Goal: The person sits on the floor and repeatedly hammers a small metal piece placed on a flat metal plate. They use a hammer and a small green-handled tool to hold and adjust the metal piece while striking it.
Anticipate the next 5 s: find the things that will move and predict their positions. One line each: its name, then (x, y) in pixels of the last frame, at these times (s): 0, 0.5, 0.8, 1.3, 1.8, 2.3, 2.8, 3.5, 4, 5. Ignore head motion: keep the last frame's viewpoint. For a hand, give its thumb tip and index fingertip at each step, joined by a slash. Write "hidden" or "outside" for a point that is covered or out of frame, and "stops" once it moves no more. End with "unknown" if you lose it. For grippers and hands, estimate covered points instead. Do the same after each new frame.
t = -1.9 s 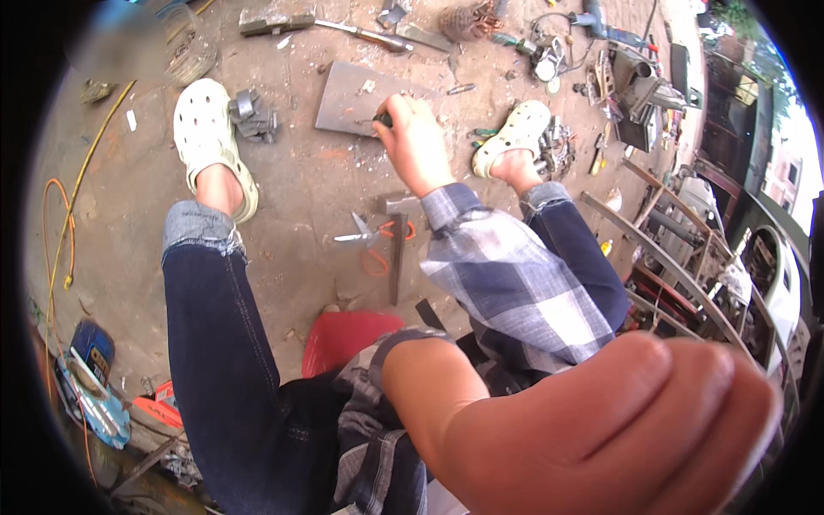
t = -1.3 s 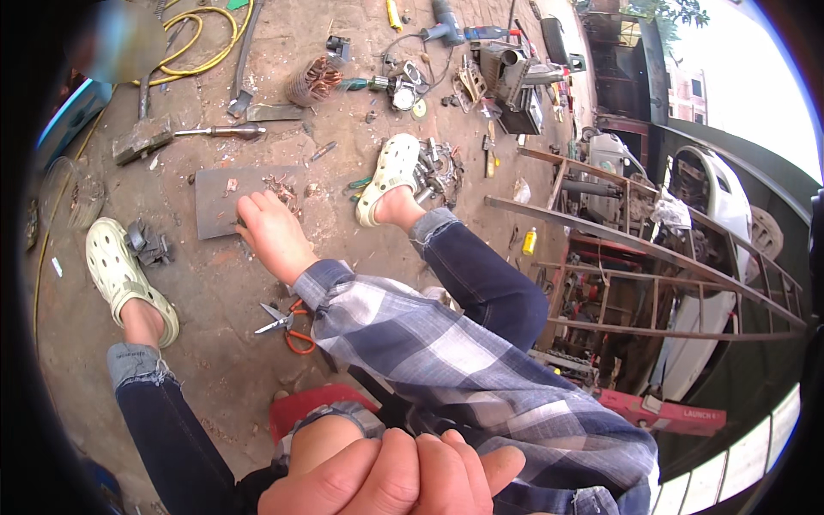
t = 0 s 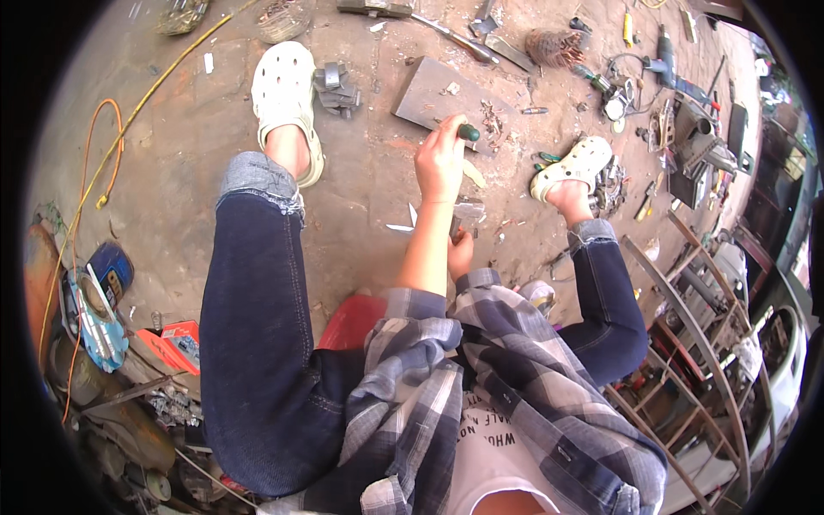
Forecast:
green-handled screwdriver: (465, 131) (459, 134) (447, 134) (475, 156) (338, 143) (384, 184) (407, 201) (422, 175) (407, 111) (396, 145)
short sledge hammer: (461, 219) (474, 210) (534, 199) (523, 199) (486, 221) (469, 224) stops
left hand: (458, 138)/(456, 118) (452, 140)/(454, 118) (450, 139)/(447, 120) (463, 155)/(468, 136) (355, 135)/(351, 133) (391, 178)/(385, 182) (415, 198)/(410, 203) (424, 179)/(414, 177) (416, 110)/(407, 113) (411, 126)/(402, 126)
right hand: (439, 233)/(452, 230) (469, 222)/(460, 240) (530, 218)/(502, 241) (523, 218)/(495, 242) (477, 229)/(476, 245) (467, 230)/(470, 244) (467, 231)/(470, 244) (465, 230)/(470, 243) stops

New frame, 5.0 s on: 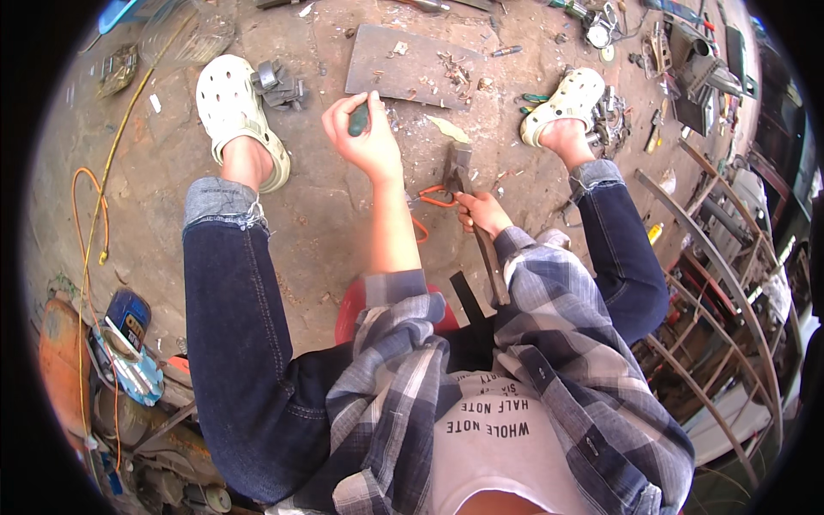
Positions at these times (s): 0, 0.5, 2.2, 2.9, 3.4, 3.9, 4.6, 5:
green-handled screwdriver: (359, 118) (388, 120) hidden (390, 103) (395, 81) (415, 83) (403, 121) (402, 126)
short sledge hammer: (462, 184) (463, 184) (463, 180) (461, 180) (505, 166) (477, 123) (483, 121) (468, 123)
left hand: (372, 96)/(361, 98) (399, 102)/(391, 101) unknown
right hand: (457, 192)/(461, 205) (457, 193)/(461, 204) (457, 192)/(463, 205) (458, 191)/(462, 202) (472, 211)/(479, 211) (462, 161)/(467, 171) (474, 158)/(474, 178) (461, 162)/(460, 178)

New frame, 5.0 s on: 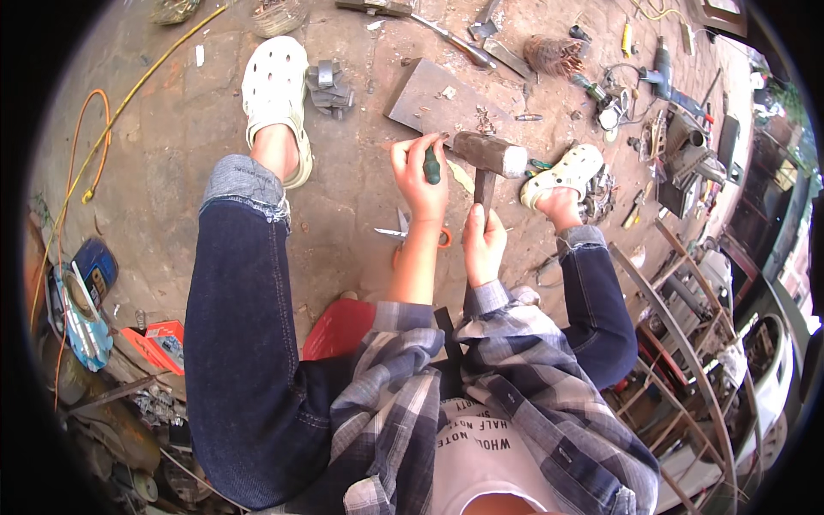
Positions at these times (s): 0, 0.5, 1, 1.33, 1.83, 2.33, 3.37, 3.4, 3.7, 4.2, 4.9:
green-handled screwdriver: (431, 164) (428, 162) (427, 161) (427, 167) (430, 167) (456, 163) (459, 159) (460, 159) (461, 157) (461, 150) (444, 164)
short sledge hammer: (487, 175) (470, 171) (468, 171) (465, 171) (464, 172) (472, 172) (477, 170) (477, 170) (476, 170) (491, 172) (517, 176)
left hand: (441, 145)/(436, 137) (438, 145)/(433, 139) (438, 144)/(431, 137) (436, 149)/(430, 143) (437, 151)/(431, 141) (456, 148)/(454, 137) unknown
right hand: (473, 208)/(466, 223) (466, 202)/(459, 221) (463, 202)/(457, 222) (459, 203)/(455, 222) (460, 203)/(454, 222) (466, 201)/(451, 216) (470, 200)/(454, 214) (470, 201)/(454, 214) (470, 200)/(455, 214) (487, 205)/(478, 228) (517, 212)/(496, 232)

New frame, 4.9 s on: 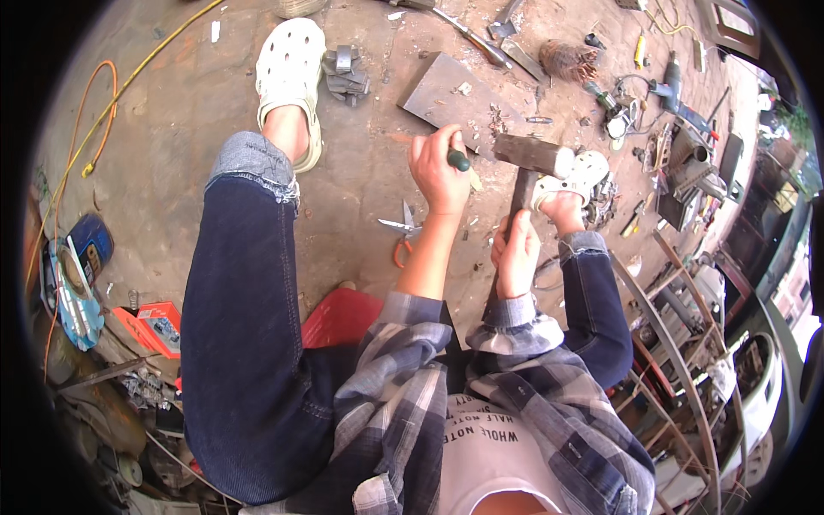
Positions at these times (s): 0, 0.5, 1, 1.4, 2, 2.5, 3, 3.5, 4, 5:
green-handled screwdriver: (456, 158) (472, 157) (465, 154) (465, 153) (465, 148) (461, 141) (464, 145) (467, 150) (463, 147) (464, 134)
short sledge hammer: (528, 176) (484, 175) (477, 183) (478, 183) (523, 194) (510, 192) (493, 193) (512, 189) (511, 188) (542, 208)
left hand: (459, 136)/(456, 128) (470, 145)/(467, 126) (462, 145)/(461, 125) (460, 147)/(461, 125) (460, 148)/(463, 124) (468, 140)/(463, 121) (474, 146)/(465, 130) (469, 138)/(468, 125) (463, 141)/(464, 126) (466, 134)/(463, 120)
right hand: (525, 212)/(503, 230) (471, 214)/(453, 223) (464, 211)/(446, 229) (463, 212)/(448, 225) (518, 233)/(495, 248) (502, 231)/(487, 238) (486, 229)/(476, 243) (504, 230)/(491, 244) (501, 229)/(488, 243) (526, 247)/(502, 235)

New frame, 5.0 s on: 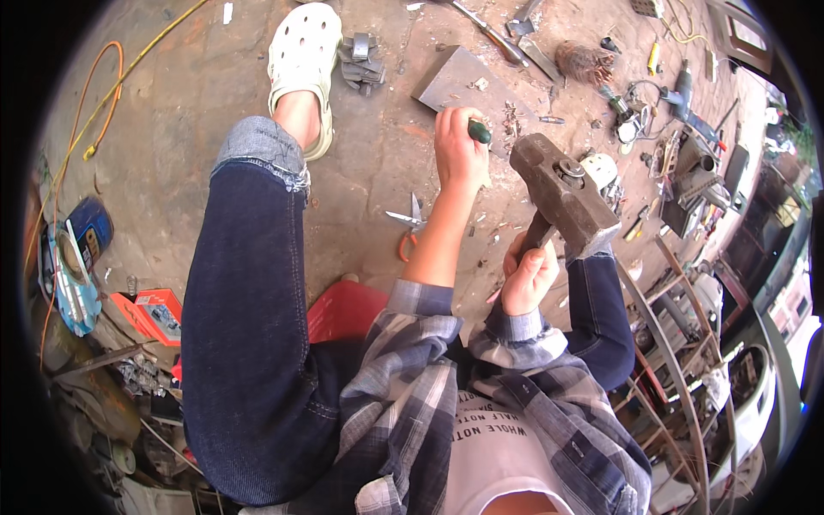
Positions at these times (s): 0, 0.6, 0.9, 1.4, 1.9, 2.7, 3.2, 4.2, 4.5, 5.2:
green-handled screwdriver: (476, 130) (470, 125) (480, 146) (449, 131) (525, 128) (579, 467) (574, 507) (568, 509) outside (537, 497)
short sledge hammer: (554, 209) (507, 175) (535, 190) (500, 184) hidden hidden hidden hidden hidden hidden
small metal piece: hidden hidden hidden hidden (498, 191) (608, 404) (606, 418) (601, 434) (600, 432) (582, 478)
left hand: (478, 130)/(476, 116) (476, 127)/(477, 117) (482, 136)/(484, 127) (458, 117)/(458, 112) (550, 128)/(556, 118) (591, 464)/(608, 447) (583, 501)/(599, 488) (580, 502)/(596, 489) outside/(593, 502) (569, 474)/(580, 483)
right hand: (537, 248)/(511, 233) (501, 212)/(490, 226) (526, 228)/(505, 240) (497, 215)/(482, 236) (498, 203)/(509, 193) (616, 406)/(618, 393) (614, 418)/(613, 411) (606, 437)/(607, 428) (612, 429)/(605, 429) (585, 480)/(589, 480)

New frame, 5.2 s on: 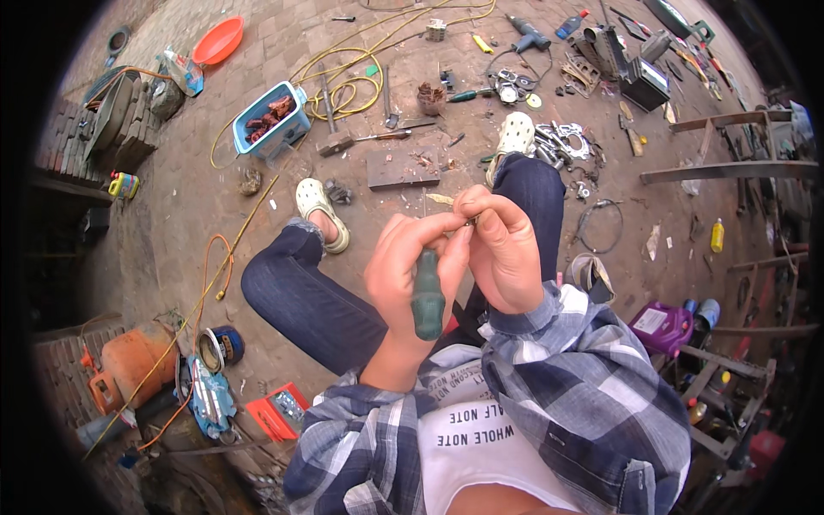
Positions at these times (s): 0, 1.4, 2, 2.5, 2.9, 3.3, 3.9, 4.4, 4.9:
green-handled screwdriver: (426, 270) (399, 280) (580, 241) (516, 265) (499, 284) (504, 279) (505, 274) (494, 265) (494, 263)
small metal piece: (471, 221) (437, 229) (407, 229) (419, 267) (446, 271) (454, 269) (457, 276) (449, 267) (448, 268)
left hand: (460, 234)/(453, 219) (434, 237)/(429, 221) (400, 228)/(402, 215) (401, 270)/(413, 253) (430, 282)/(435, 260) (443, 287)/(443, 264) (454, 293)/(439, 280) (445, 296)/(441, 279) (446, 282)/(431, 271)
right hand: (484, 223)/(467, 211) (453, 273)/(476, 224) (649, 283)/(619, 225) (473, 265)/(478, 234) (461, 266)/(447, 251) (465, 265)/(455, 249) (461, 282)/(454, 263) (455, 279)/(452, 270) (451, 270)/(446, 263)

